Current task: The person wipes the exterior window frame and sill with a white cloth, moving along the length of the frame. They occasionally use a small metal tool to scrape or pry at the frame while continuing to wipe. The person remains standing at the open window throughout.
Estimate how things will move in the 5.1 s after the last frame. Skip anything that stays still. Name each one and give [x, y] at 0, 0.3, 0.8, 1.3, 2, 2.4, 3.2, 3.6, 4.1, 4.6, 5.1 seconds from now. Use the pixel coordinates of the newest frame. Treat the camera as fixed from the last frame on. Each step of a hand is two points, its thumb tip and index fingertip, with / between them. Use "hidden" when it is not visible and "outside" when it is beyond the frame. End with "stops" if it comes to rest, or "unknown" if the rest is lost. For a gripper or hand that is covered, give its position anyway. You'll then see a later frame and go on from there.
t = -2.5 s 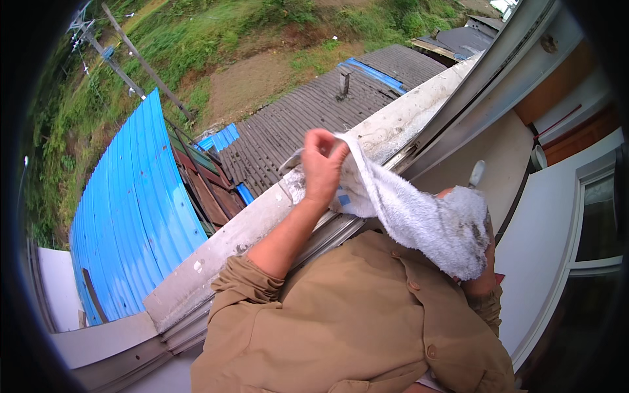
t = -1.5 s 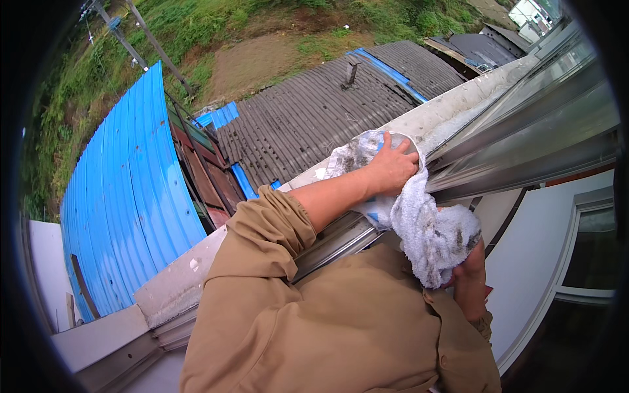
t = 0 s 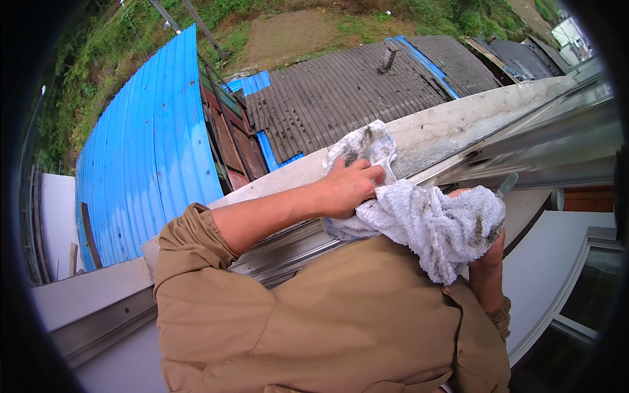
white cloth with blue checks: [413, 208] [414, 207] [467, 132] [437, 168] [470, 230] [460, 237] [372, 267] [400, 245] [408, 244] stops
small metal scraper tool: [504, 189] [504, 188] [563, 170] [575, 209] [571, 233] [545, 233] [478, 231] [491, 233] [493, 236] [498, 240] [497, 239]
left hand: [352, 203]/[372, 198] [367, 196]/[381, 190] [347, 27]/[348, 19] [308, 47]/[312, 40] [339, 145]/[363, 153] [351, 194]/[367, 180] [271, 217]/[265, 189] [363, 213]/[372, 208] [377, 207]/[378, 201] [363, 207]/[366, 204] [368, 206]/[369, 202]
right hand: [492, 206]/[459, 195] [493, 204]/[460, 193] [545, 199]/[525, 166] [554, 239]/[543, 213] [557, 243]/[550, 227] [549, 237]/[541, 224] [465, 254]/[457, 245] [475, 251]/[471, 237] [478, 250]/[475, 238] [484, 254]/[482, 239] [482, 254]/[480, 240]

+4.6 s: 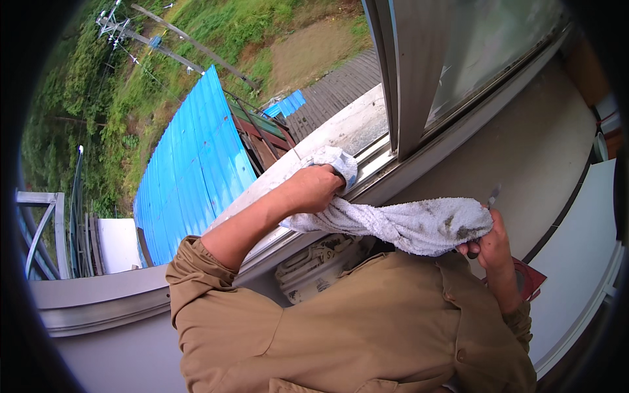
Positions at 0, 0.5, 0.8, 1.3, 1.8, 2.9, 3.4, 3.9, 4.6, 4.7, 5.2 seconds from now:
white cloth with blue checks: [378, 218] [372, 219] [373, 218] [368, 219] [338, 202] [367, 219] [374, 216] [374, 202] [275, 179] [258, 194] [317, 269]
small metal scraper tool: [491, 201] [484, 200] [482, 202] [480, 203] [471, 198] [472, 199] [485, 202] [484, 195] [449, 160] [449, 145] [423, 210]
left hand: [330, 192]/[336, 189] [336, 191]/[338, 186] [338, 192]/[340, 185] [341, 187]/[340, 185] [232, 141]/[235, 135] [338, 193]/[339, 172] [343, 181]/[353, 175] [331, 148]/[330, 143] [179, 157]/[190, 141] [165, 186]/[171, 167] [248, 252]/[243, 245]
right hand: [474, 221]/[469, 203] [467, 221]/[460, 205] [464, 222]/[457, 208] [462, 222]/[453, 208] [449, 220]/[436, 208] [458, 219]/[443, 210] [466, 222]/[456, 208] [469, 209]/[452, 202] [443, 150]/[406, 153] [434, 162]/[401, 168] [408, 230]/[392, 236]

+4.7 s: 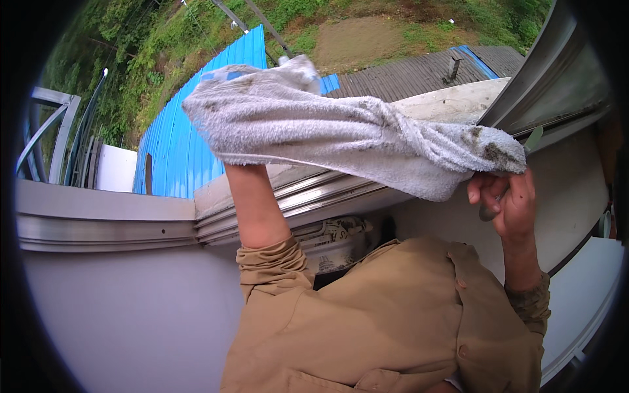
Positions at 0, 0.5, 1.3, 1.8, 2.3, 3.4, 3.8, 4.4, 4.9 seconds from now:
white cloth with blue checks: [349, 133] [365, 235] [463, 195] [461, 210] [321, 248] [258, 255] [245, 258] [238, 260] [246, 263]
small metal scraper tool: [526, 149] [486, 200] [520, 260] [547, 239] [494, 184] [345, 206] [292, 225] [282, 213] [267, 224]
left hand: [222, 98]/[235, 82] [282, 202]/[279, 193] [444, 163]/[432, 152] [413, 160]/[418, 143] [219, 248]/[225, 224] [230, 232]/[230, 222] [233, 242]/[232, 231] [230, 249]/[228, 238] [233, 249]/[230, 238]
right hand: [511, 159]/[484, 156] [470, 215]/[452, 218] [541, 221]/[528, 219] [554, 227]/[542, 225] [483, 196]/[462, 199] [352, 220]/[352, 231] [298, 229]/[304, 224] [300, 212]/[287, 206] [287, 227]/[274, 219]

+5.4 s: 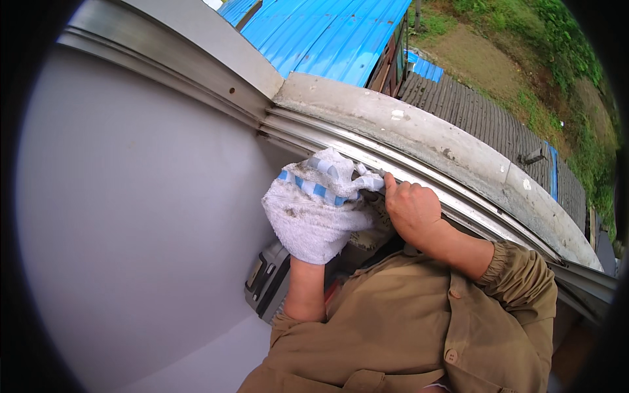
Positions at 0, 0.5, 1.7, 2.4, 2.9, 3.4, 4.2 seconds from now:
white cloth with blue checks: [314, 204] [304, 204] [466, 272] [388, 286] [293, 239] [243, 173] [278, 172]
small metal scraper tool: [381, 180] [348, 158] [534, 254] [506, 292] [472, 285] [413, 230] [340, 168]
left hand: [318, 190]/[317, 173] [314, 193]/[313, 175] [488, 285]/[499, 272] [363, 271]/[396, 242] [246, 219]/[260, 190] [223, 151]/[242, 127] [241, 155]/[261, 135]
right hand: [397, 195]/[394, 180] [364, 174]/[360, 155] [534, 269]/[538, 257] [508, 299]/[509, 292] [481, 299]/[473, 289] [436, 251]/[423, 229] [350, 178]/[341, 162]

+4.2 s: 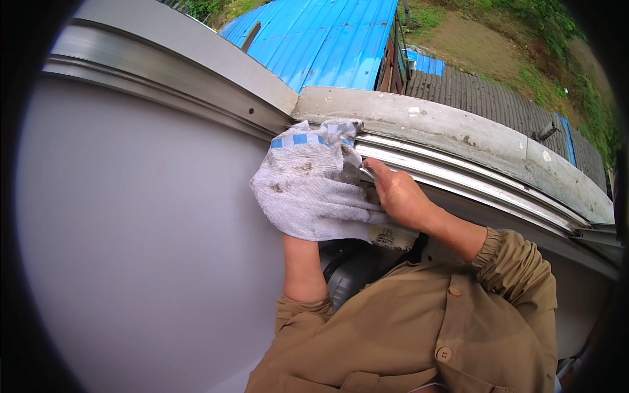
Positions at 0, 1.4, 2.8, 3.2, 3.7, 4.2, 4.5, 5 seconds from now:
white cloth with blue checks: [310, 184] [312, 179] [515, 231] [518, 223] [530, 221] [533, 202] [536, 212] [537, 209]
small metal scraper tool: [369, 172] [352, 165] [562, 237] [565, 241] [563, 242] [561, 244] [566, 242] hidden
left hand: [271, 171]/[288, 150] [278, 170]/[302, 150] [529, 262]/[548, 242] [534, 243]/[545, 225] [546, 242]/[558, 234] [538, 227]/[547, 217] [565, 242]/[572, 234] [562, 229]/[569, 215]
right hand: [379, 180]/[369, 166] [377, 183]/[356, 165] [565, 258]/[563, 237] [567, 261]/[565, 245] [559, 256]/[557, 253] [557, 269]/[558, 250] [563, 256]/[559, 256] [561, 259]/[560, 254]

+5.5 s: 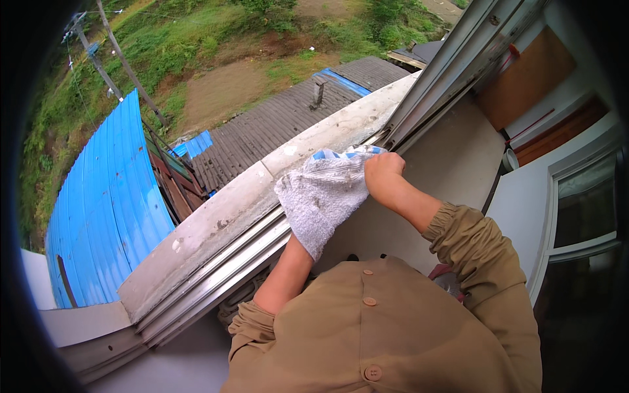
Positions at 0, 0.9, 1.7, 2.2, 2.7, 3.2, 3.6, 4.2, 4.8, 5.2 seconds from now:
white cloth with blue checks: [324, 192] [325, 185] [292, 207] [319, 197] [300, 211] [319, 200] [288, 214] [324, 194] [322, 200] [282, 215]
small metal scraper tool: hidden hidden [367, 171] [386, 153] [378, 162] [368, 171] [360, 179] [385, 156] hidden hidden
left hand: [361, 186]/[350, 167] [353, 192]/[348, 162] [306, 216]/[296, 192] [329, 206]/[318, 179] [316, 214]/[302, 185] [324, 216]/[310, 183] [290, 228]/[270, 199] [338, 204]/[326, 171] [335, 212]/[319, 179] unknown
right hand: [378, 176]/[376, 174] [381, 167]/[379, 163] [369, 195]/[368, 192] [399, 171]/[391, 160] [373, 162]/[373, 161] [389, 171]/[385, 169] [371, 204]/[363, 184] [390, 174]/[387, 166] [395, 159]/[392, 156] [360, 175]/[357, 173]

